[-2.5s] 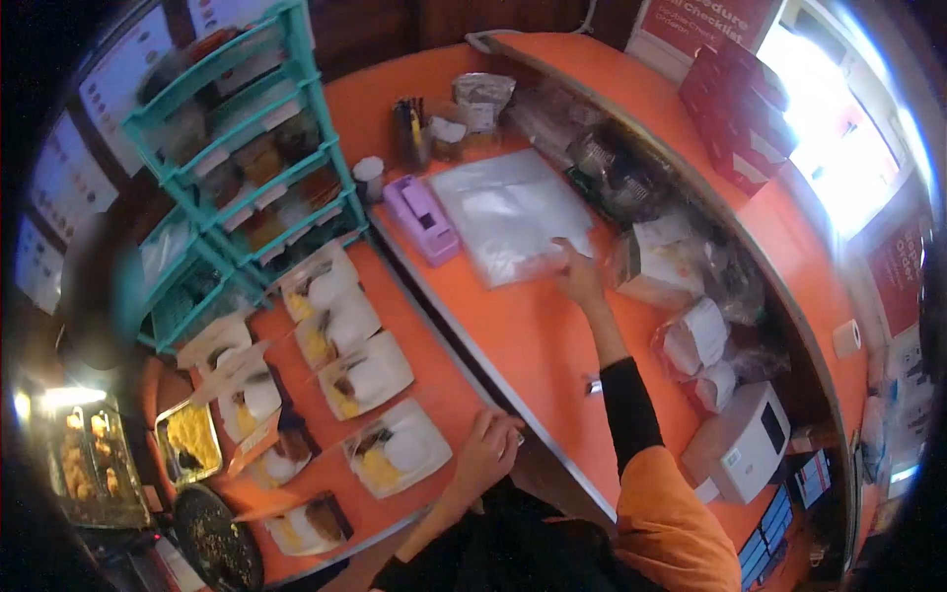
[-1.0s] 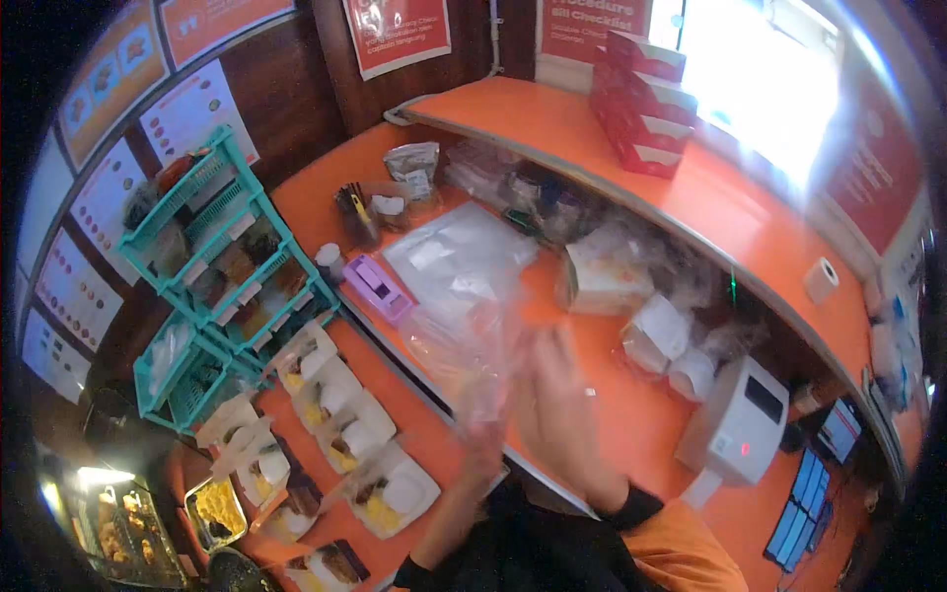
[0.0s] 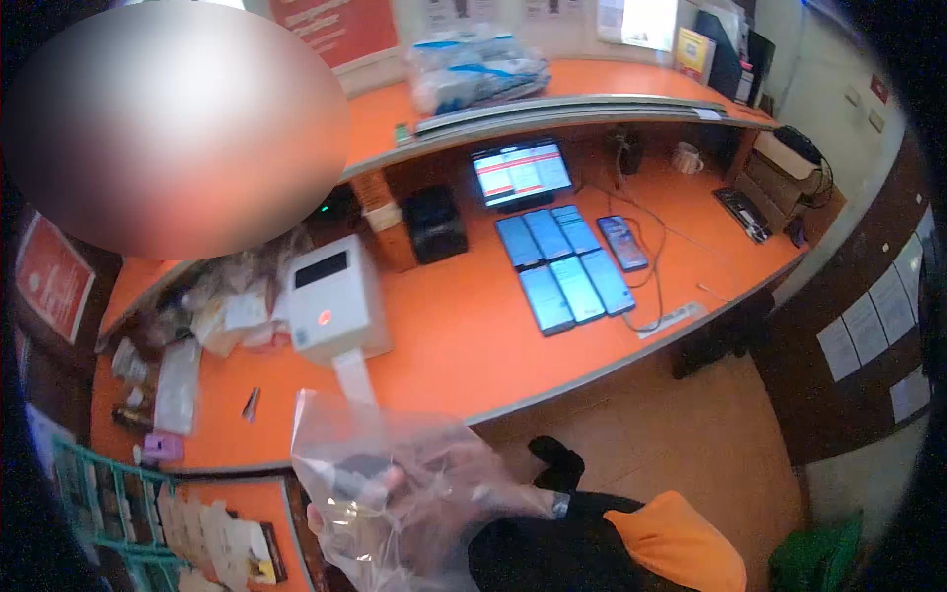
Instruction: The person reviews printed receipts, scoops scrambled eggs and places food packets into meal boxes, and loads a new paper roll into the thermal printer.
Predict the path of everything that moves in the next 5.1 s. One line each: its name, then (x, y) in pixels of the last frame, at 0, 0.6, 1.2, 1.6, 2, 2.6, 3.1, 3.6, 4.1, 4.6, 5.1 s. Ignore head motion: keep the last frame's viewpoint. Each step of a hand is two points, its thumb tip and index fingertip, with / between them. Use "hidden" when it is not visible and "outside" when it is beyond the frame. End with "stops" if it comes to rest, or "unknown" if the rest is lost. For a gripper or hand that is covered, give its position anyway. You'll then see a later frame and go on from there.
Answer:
clear plastic bag: (392, 488) (409, 461) (431, 473) (464, 473) (504, 524) (542, 551) (472, 573) (356, 577) (231, 481) (175, 423) (215, 400)
left hand: (376, 488)/(377, 480) (464, 429)/(459, 432) (467, 460)/(463, 464) (459, 510)/(455, 508) (422, 574)/(422, 559) (493, 568)/(488, 557) outside outside (241, 533)/(216, 524) (184, 459)/(169, 447) (214, 455)/(199, 434)
right hand: (427, 422)/(406, 417) (592, 221)/(582, 209) (576, 227)/(569, 224) (490, 410)/(490, 433) (525, 433)/(513, 440) (536, 516)/(524, 507) (491, 455)/(492, 442) (378, 453)/(358, 433) (241, 420)/(227, 429) (206, 377)/(193, 373) (232, 385)/(226, 377)

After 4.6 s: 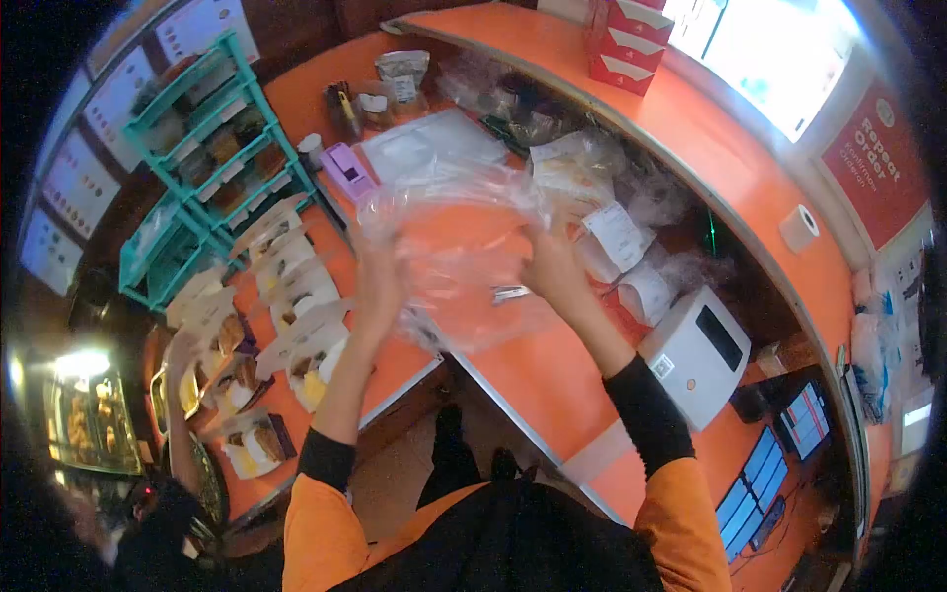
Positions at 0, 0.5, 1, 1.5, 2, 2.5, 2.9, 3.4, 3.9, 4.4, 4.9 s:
clear plastic bag: (456, 252) (476, 236) (509, 246) stops
left hand: (394, 265)/(392, 235) (398, 253)/(406, 218) (459, 272)/(470, 245) (309, 417)/(291, 415) (269, 499)/(259, 492) (237, 496)/(231, 490) (229, 468)/(231, 471) (240, 469)/(244, 466) (221, 436)/(221, 433) (238, 431)/(239, 428) (257, 419)/(250, 414)
right hand: (541, 254)/(532, 229) (540, 280)/(540, 262) (568, 340)/(583, 330) (457, 331)/(461, 307) (228, 448)/(212, 428) (236, 469)/(237, 444) (260, 438)/(268, 427) (263, 432)/(275, 423) (242, 414)/(244, 404) (256, 406)/(259, 402) (351, 472)/(353, 463)

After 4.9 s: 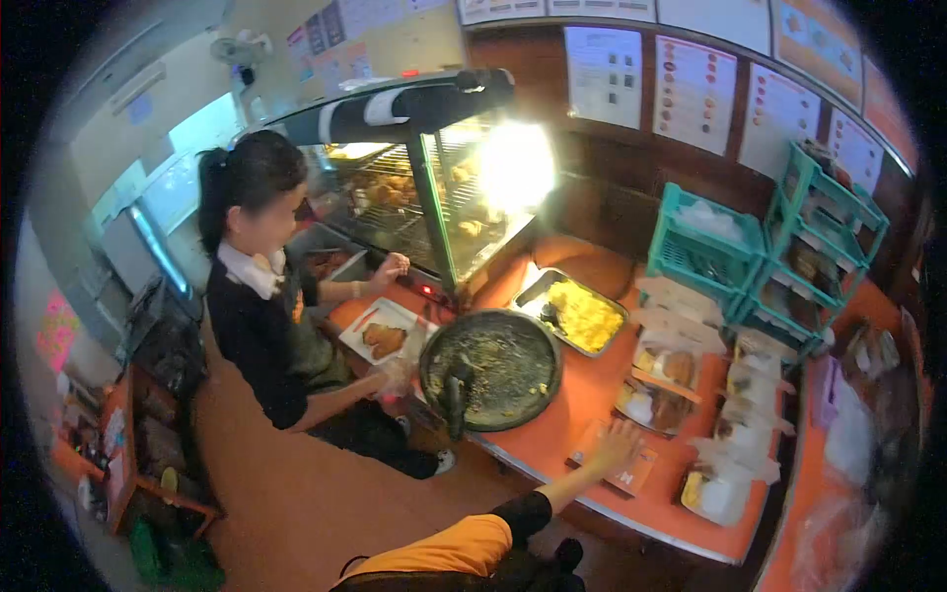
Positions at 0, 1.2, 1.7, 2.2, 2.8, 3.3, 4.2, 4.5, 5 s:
orange-lidded meal box: (617, 457) (683, 532) stops

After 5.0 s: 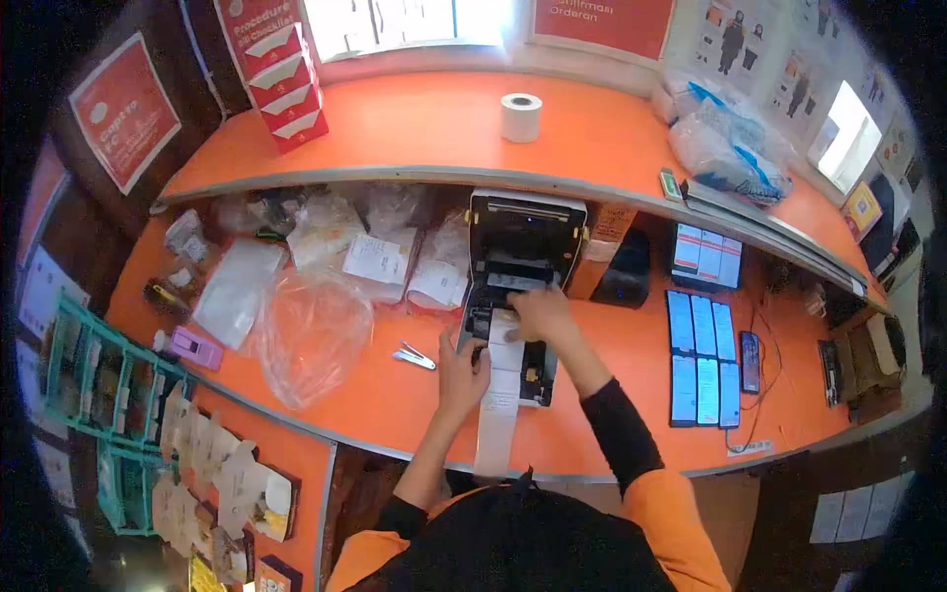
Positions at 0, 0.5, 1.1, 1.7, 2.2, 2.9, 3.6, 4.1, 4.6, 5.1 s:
spent roll core with label strip: (503, 370) (502, 363) (506, 361) (504, 362) (505, 357) (534, 371) (636, 410) (615, 397) (669, 406) (669, 406)
black roll spindle: (507, 317) (511, 318) (511, 316) (510, 315) (513, 313) (551, 341) (658, 379) (658, 389) (668, 356) (685, 328)
flat black spindle end plate: (487, 319) (485, 318) (486, 314) (482, 316) (480, 318) hidden hidden (643, 339) stops
full white paper roll: (519, 117) (519, 117) (519, 117) (519, 117) (519, 117) (519, 117) (519, 117) (519, 117) (523, 112) (608, 245)
left hand: (484, 350)/(475, 328) (489, 322)/(489, 303) (489, 323)/(489, 304) (486, 326)/(479, 306) (484, 321)/(477, 304) (497, 312)/(496, 311) (618, 346)/(618, 332) (623, 357)/(621, 356) (556, 117)/(539, 87) (607, 198)/(622, 204)
right hand: (516, 329)/(522, 300) (512, 335)/(515, 312) (511, 334)/(512, 321) (510, 331)/(511, 319) (509, 326)/(510, 314) (545, 354)/(540, 344) (653, 388)/(652, 389) (675, 378)/(672, 390) (683, 358)/(667, 355) (690, 329)/(682, 319)

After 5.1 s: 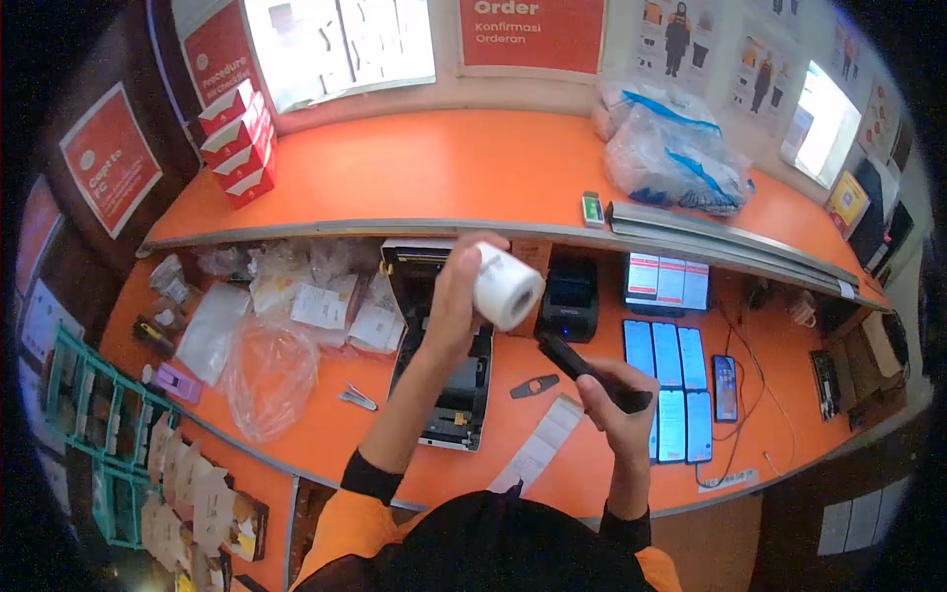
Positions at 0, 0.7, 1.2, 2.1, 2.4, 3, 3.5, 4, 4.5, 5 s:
black roll spindle: (589, 374) (551, 390) (559, 397) (550, 431) (545, 430) (562, 432) (539, 437) (560, 420) (500, 400) (476, 492)
full white paper roll: (503, 287) (552, 387) (562, 395) (540, 434) (543, 431) (547, 437) (534, 440) (547, 417) (509, 400) (489, 482)
left hand: (467, 243)/(498, 244) (524, 361)/(528, 332) (533, 392)/(541, 368) (520, 429)/(527, 413) (527, 442)/(542, 414) (537, 448)/(540, 427) (531, 445)/(538, 428) (524, 428)/(538, 412) (479, 381)/(468, 342) (471, 437)/(487, 437)
right hand: (585, 378)/(582, 366) (546, 407)/(567, 356) (550, 415)/(563, 371) (539, 453)/(538, 422) (539, 456)/(537, 418) (533, 460)/(535, 423) (536, 470)/(540, 423) (532, 437)/(551, 391) (502, 415)/(528, 378) (489, 500)/(492, 478)

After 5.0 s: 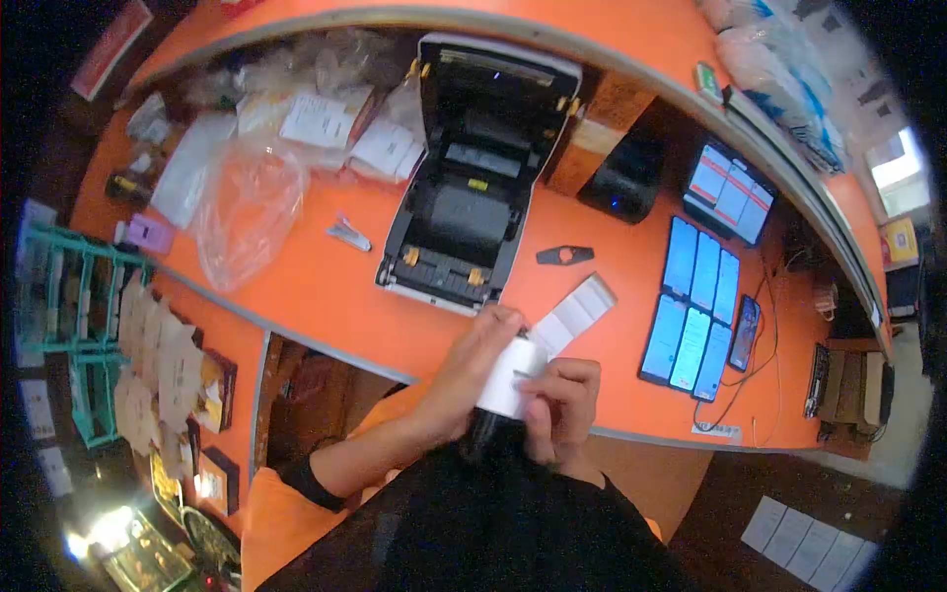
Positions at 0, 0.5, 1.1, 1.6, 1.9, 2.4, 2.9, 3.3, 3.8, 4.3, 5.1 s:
full white paper roll: (511, 377) (495, 407) (497, 404) (499, 401) (498, 408) stops
left hand: (505, 315)/(523, 317) (496, 352)/(504, 336) (495, 348)/(504, 334) (494, 348)/(504, 334) (497, 349)/(508, 334) (506, 358)/(518, 349) (499, 356)/(511, 344) (498, 353)/(512, 345) (489, 353)/(503, 344) (491, 351)/(505, 342) (498, 359)/(506, 339)
right hand: (521, 417)/(528, 382) (507, 414)/(502, 392) (500, 416)/(506, 400) (494, 423)/(512, 404) (528, 408)/(517, 383) (533, 433)/(525, 412) (534, 427)/(520, 401) (531, 423)/(515, 402) (529, 436)/(527, 418) (543, 402)/(541, 381) (514, 422)/(518, 392)

